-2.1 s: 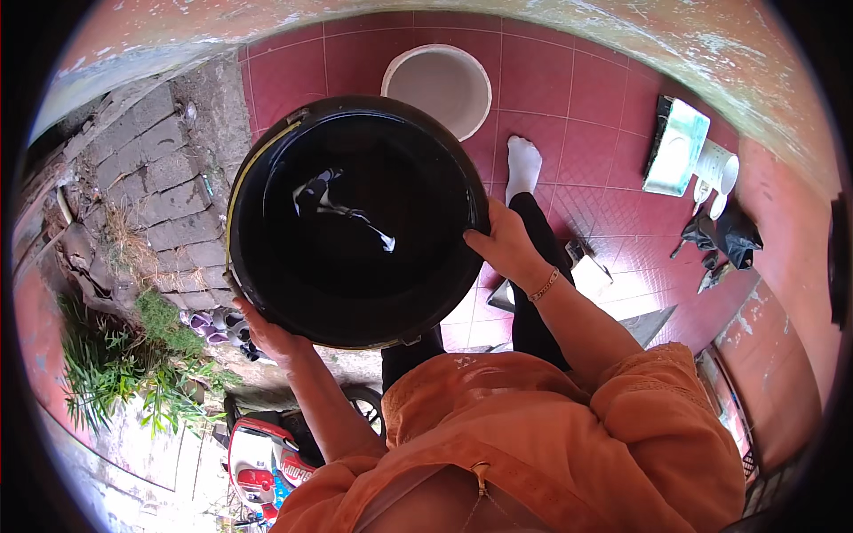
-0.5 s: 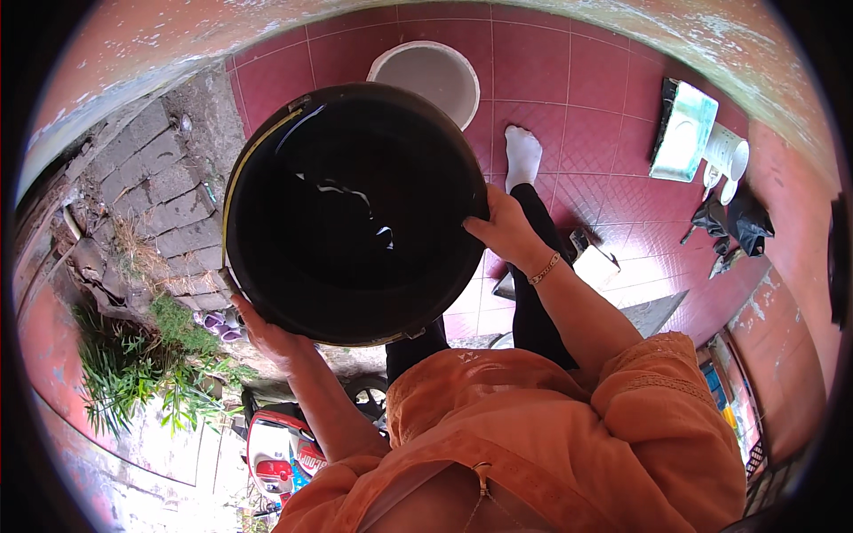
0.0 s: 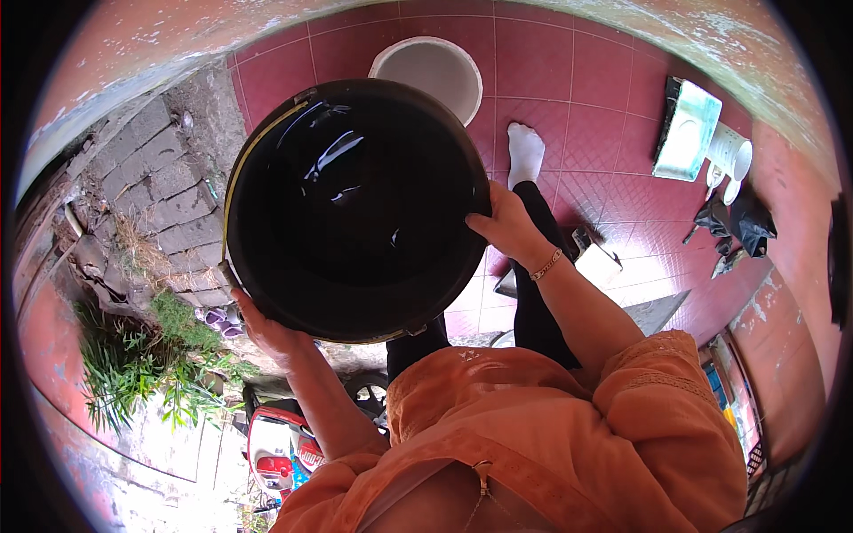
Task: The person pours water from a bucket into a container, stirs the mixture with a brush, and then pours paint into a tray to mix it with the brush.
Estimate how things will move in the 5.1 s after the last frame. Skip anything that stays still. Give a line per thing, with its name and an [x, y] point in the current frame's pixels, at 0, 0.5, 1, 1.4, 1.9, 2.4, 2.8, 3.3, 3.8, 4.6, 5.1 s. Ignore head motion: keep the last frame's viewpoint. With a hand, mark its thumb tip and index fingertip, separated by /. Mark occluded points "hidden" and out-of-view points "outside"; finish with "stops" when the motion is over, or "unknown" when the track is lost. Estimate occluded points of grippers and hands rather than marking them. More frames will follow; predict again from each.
black bucket with yellow handle: [357, 209] [355, 210] [343, 206] [305, 192] [266, 184] [262, 173] stops
white paint bucket with blue print: [429, 73] [429, 73] [429, 73] [429, 73] [429, 73] [429, 73] [433, 80] [469, 144] [541, 364] [584, 404] [646, 372]
left hand: [232, 296]/[251, 270] [232, 292]/[251, 266] [227, 277]/[250, 250] [213, 252]/[234, 233] [184, 219]/[205, 201] [211, 259]/[197, 260] [232, 265]/[228, 264] [393, 337]/[387, 338] [310, 364]/[319, 363] [517, 423]/[507, 377] [609, 395]/[612, 349]
right hand: [474, 217]/[471, 192] [472, 219]/[470, 199] [460, 226]/[461, 204] [409, 200]/[414, 181] [346, 206]/[358, 186] [487, 104]/[490, 105] [477, 106]/[475, 90] [541, 159]/[529, 138] [610, 355]/[602, 313] [559, 412]/[556, 395] [608, 400]/[607, 378]

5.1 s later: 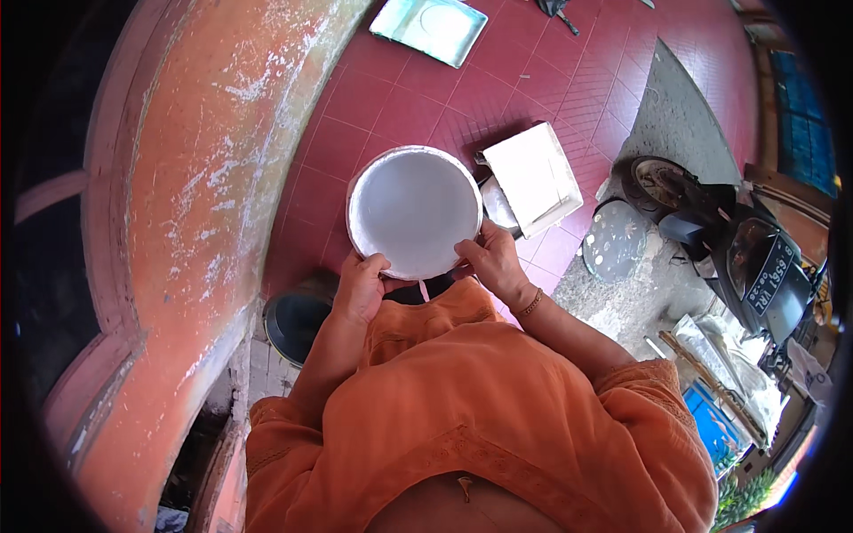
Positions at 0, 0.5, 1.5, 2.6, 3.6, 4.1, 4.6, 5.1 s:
white paint bucket with blue print: [414, 213] [341, 128] outside outside outside [542, 5] outside outside
small crumpled dark plastic bag: [552, 5] [552, 5] [552, 5] [552, 5] [552, 5] outside outside outside
left hand: [388, 258]/[392, 233] [308, 166]/[317, 153] outside outside outside/[564, 1] [548, 26]/[541, 30] [516, 20]/[508, 20] [511, 15]/[502, 14]
right hand: [461, 245]/[457, 233] [484, 224]/[480, 222] [553, 158]/[543, 163] [685, 79]/[680, 82] [571, 16]/[560, 15] [543, 26]/[531, 17] [516, 2]/[527, 4] outside

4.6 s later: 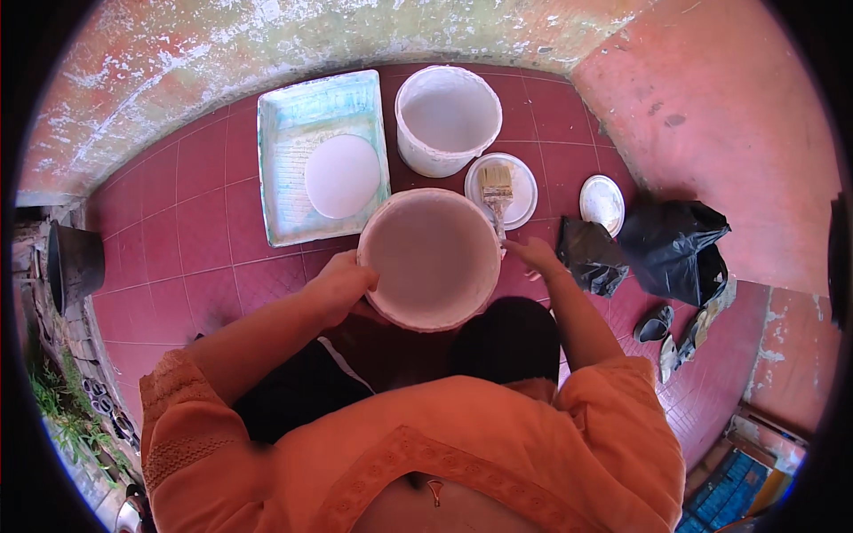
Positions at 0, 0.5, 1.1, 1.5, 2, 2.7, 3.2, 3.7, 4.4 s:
white paint bucket with blue print: [429, 260] [450, 240] [453, 236] [455, 226] [460, 227] [457, 226] stops
paintbrush: [497, 197] [528, 192] [448, 227] [440, 252] [454, 237] [446, 251] [447, 247] [456, 230] [435, 248]
left hand: [380, 282]/[391, 265] [409, 262]/[418, 245] [409, 243]/[406, 229] [415, 239]/[416, 221] [421, 233]/[422, 215] [419, 229]/[419, 210] [413, 223]/[413, 201] stops
right hand: [508, 245]/[522, 261] [558, 207]/[555, 210] [455, 234]/[450, 222] [444, 251]/[444, 247] [455, 241]/[458, 235] [449, 246]/[452, 245] [448, 245]/[449, 242] [458, 230]/[461, 230] [435, 240]/[440, 241]

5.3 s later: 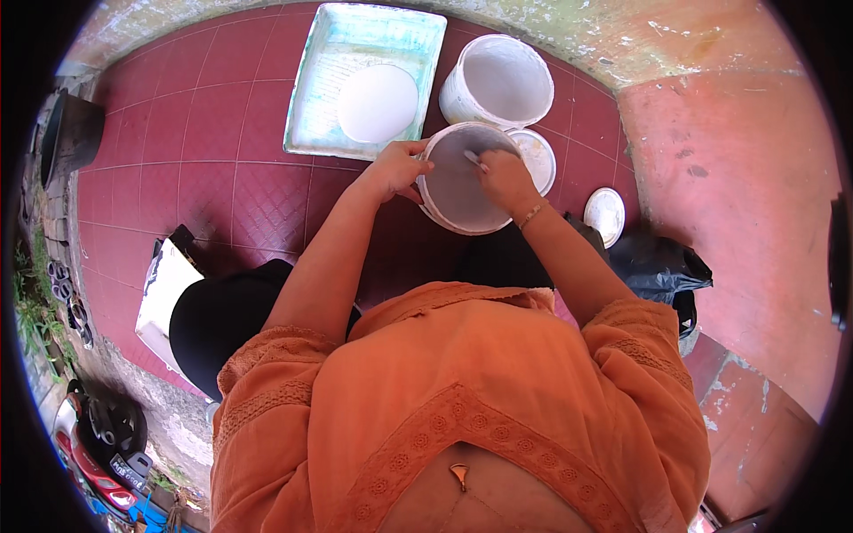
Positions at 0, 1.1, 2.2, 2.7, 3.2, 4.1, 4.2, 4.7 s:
paintbrush: [478, 163] [476, 163] [479, 161] [472, 154] [459, 153] [454, 186] [453, 171] [446, 178]
right hand: [476, 165]/[479, 168] [474, 167]/[480, 169] [478, 163]/[480, 167] [474, 154]/[475, 156] [464, 158]/[465, 159] [452, 184]/[455, 189] [453, 170]/[456, 173] [449, 177]/[449, 179]

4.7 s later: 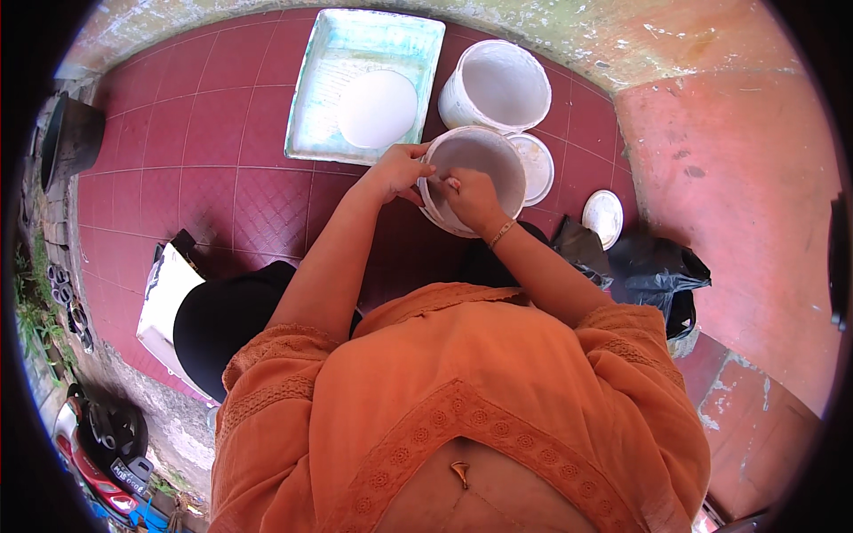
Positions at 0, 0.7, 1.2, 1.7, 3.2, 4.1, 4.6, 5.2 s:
paintbrush: [446, 183] [470, 159] [462, 157] [459, 159] [478, 157] [462, 157] [451, 171] [456, 164]
right hand: [450, 181]/[449, 184] [472, 168]/[474, 169] [466, 165]/[466, 167] [466, 168]/[466, 168] [481, 183]/[481, 179] [464, 174]/[464, 170] [454, 173]/[451, 170] [461, 169]/[463, 170]

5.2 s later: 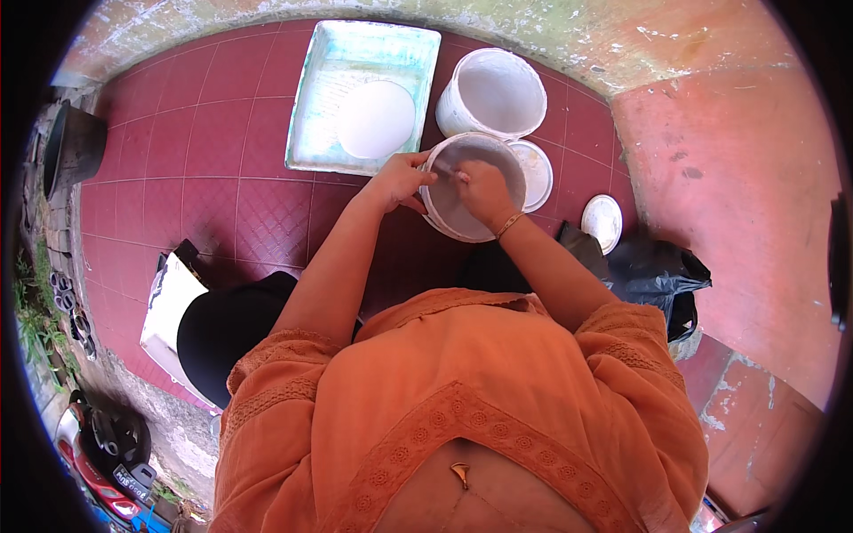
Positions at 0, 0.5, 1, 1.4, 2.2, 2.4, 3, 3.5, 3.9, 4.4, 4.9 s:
paintbrush: [453, 173] [448, 181] [446, 190] [461, 204] [461, 163] [465, 198] [454, 207] [462, 204] [476, 179] [464, 164] [472, 203]
right hand: [458, 178]/[461, 179] [452, 179]/[449, 181] [448, 190]/[446, 190] [464, 204]/[463, 205] [466, 171]/[465, 173] [467, 196]/[469, 200] [456, 202]/[456, 205] [463, 202]/[465, 203] [473, 182]/[479, 185] [462, 164]/[463, 162] [474, 201]/[473, 202]

